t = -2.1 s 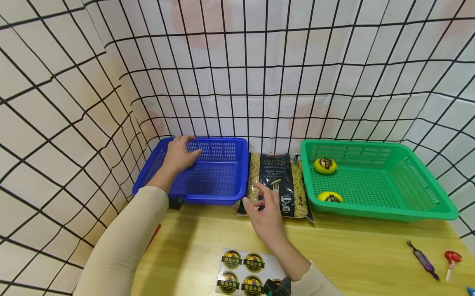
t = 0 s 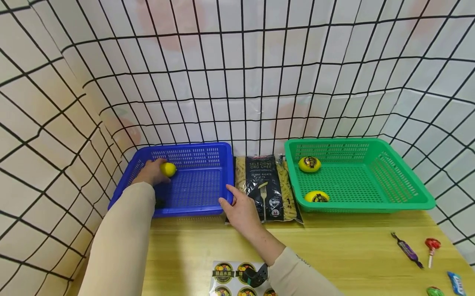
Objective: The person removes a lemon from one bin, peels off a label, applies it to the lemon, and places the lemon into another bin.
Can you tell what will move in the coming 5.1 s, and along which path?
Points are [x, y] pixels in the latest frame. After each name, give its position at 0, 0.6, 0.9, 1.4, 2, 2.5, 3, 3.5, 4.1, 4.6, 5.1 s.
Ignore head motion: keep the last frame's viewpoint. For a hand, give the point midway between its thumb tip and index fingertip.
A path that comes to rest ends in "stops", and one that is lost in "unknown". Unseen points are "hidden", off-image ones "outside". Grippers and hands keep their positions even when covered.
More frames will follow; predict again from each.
yellow lemon: [168, 169] [170, 169] [172, 166] [179, 159] [187, 162] [204, 179] [231, 211] [253, 237] [263, 245] [263, 244] [276, 236]
white sheet of round labels: [248, 284] [248, 284] [248, 284] [248, 284] [248, 284] [248, 284] [248, 284] [248, 284] outside outside outside
left hand: [172, 170] [173, 170] [176, 166] [184, 159] [193, 162] [212, 178] [239, 203] [258, 223] [268, 231] stops
right hand: [226, 191] [226, 191] [226, 191] [226, 190] [225, 203] [235, 243] [261, 254] [256, 269] [250, 277] stops

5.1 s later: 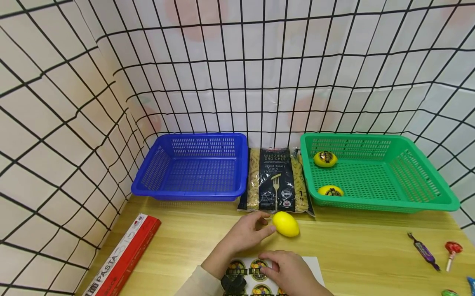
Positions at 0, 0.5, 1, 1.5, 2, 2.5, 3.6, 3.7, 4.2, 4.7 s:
round black and gold fruit label: [258, 271] [258, 271] [258, 271] [265, 260] [268, 248] [273, 239] [273, 239] [273, 238] [274, 238] [278, 233]
white sheet of round labels: [271, 283] [273, 280] [277, 274] [277, 274] [277, 274] [282, 272] stops
left hand: [276, 221] [268, 233] [257, 257] [257, 257] [260, 255] [269, 243] [270, 244] [271, 239] [269, 230] [270, 230]
right hand: [261, 264] [264, 260] [269, 253] [273, 254] [276, 245] [281, 241] [281, 237] [281, 237] [280, 237] [286, 231]

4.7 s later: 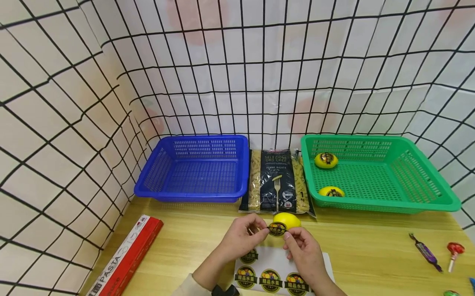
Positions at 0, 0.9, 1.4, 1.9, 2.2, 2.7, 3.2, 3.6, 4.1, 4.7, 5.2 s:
yellow lemon: [286, 224] [286, 224] [286, 224] [286, 224] [286, 224] [286, 224] [286, 224] [286, 225] [286, 226] [283, 220] [280, 214]
round black and gold fruit label: [277, 229] [285, 219] [287, 220] [288, 221] [288, 221] [287, 221] [286, 223] [285, 224] [284, 226] [282, 221] [279, 214]
left hand: [272, 230] [288, 231] [292, 232] [293, 233] [293, 234] [292, 234] [290, 235] [288, 236] [285, 237] [280, 225] [275, 211]
right hand: [287, 232] [292, 209] [291, 209] [291, 210] [291, 210] [292, 211] [290, 213] [289, 217] [286, 219] [286, 211] [285, 207]

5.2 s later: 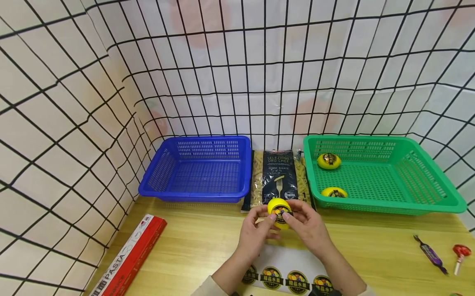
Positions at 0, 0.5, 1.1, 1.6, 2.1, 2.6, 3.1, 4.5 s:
right hand: [287, 207] [290, 212] [286, 218] stops

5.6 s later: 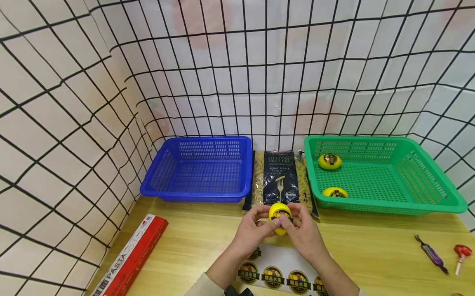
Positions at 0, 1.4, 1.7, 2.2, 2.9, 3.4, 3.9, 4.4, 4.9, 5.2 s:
yellow lemon: [281, 219] [286, 226] [282, 229] [280, 228] [279, 230] [281, 227] [283, 228] [280, 226] [277, 223] [276, 222]
round black and gold fruit label: [281, 219] [288, 229] [284, 231] [280, 229] [277, 227] [282, 223] [285, 229] [281, 225] [279, 223] [277, 222]
right hand: [286, 209] [293, 207] [291, 209] [286, 211] [287, 212] [292, 209] [288, 213] [285, 215] [278, 219] [278, 218]

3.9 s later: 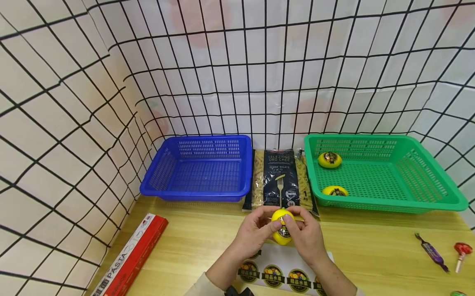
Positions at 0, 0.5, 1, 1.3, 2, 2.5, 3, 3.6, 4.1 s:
yellow lemon: [283, 227] [280, 225] [278, 222] [276, 221] [276, 220] [304, 194] [327, 176] [331, 182] [325, 175]
round black and gold fruit label: [285, 228] [281, 224] [279, 221] [277, 220] [279, 218] [309, 192] [334, 177] [333, 182] hidden
left hand: [284, 214] [280, 212] [277, 210] [276, 209] [277, 208] [306, 185] [335, 172] [334, 179] [327, 179]
right hand: [288, 212] [285, 214] [278, 218] [278, 217] [354, 199] [379, 195] stops

